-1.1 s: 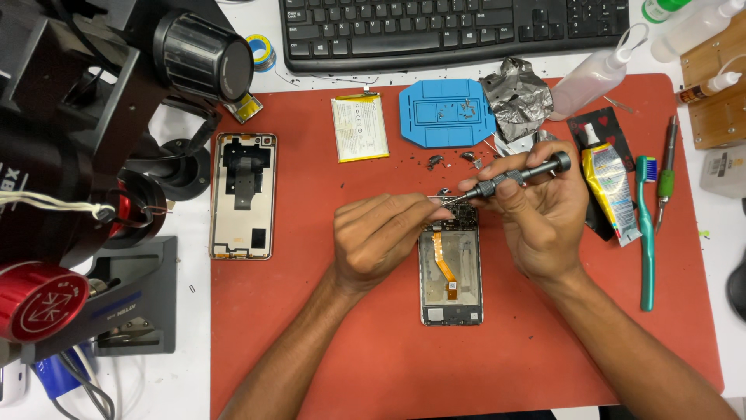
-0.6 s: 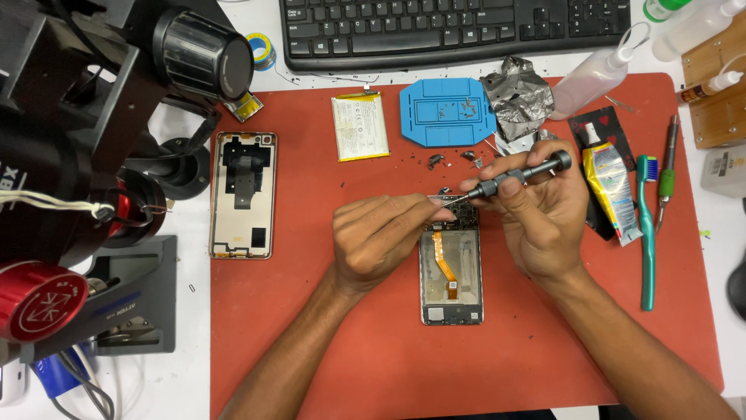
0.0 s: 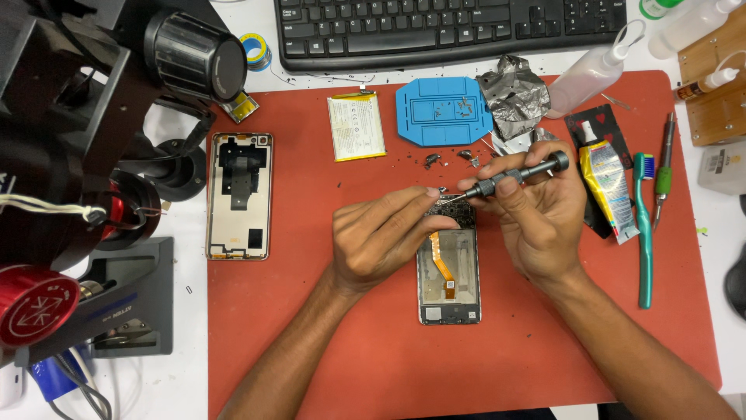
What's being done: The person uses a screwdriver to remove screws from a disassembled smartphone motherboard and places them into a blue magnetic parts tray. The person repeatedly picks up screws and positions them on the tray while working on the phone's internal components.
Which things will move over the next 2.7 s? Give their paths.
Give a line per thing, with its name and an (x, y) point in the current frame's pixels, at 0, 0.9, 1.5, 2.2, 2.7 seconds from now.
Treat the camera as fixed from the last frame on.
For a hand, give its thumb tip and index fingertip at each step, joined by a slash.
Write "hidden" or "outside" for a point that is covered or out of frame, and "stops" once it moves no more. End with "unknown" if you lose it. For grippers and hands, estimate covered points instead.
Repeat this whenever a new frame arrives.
dark gray precision screwdriver: (511, 178) (515, 184) (511, 188) (520, 190) (507, 207)
left hand: (447, 213)/(437, 197) (435, 204)/(433, 209) (441, 204)/(433, 194) (433, 220)/(440, 202) (426, 213)/(427, 201)
right hand: (506, 177)/(530, 162) (497, 185)/(532, 170) (488, 190)/(532, 168) (496, 205)/(548, 162) (495, 222)/(526, 195)

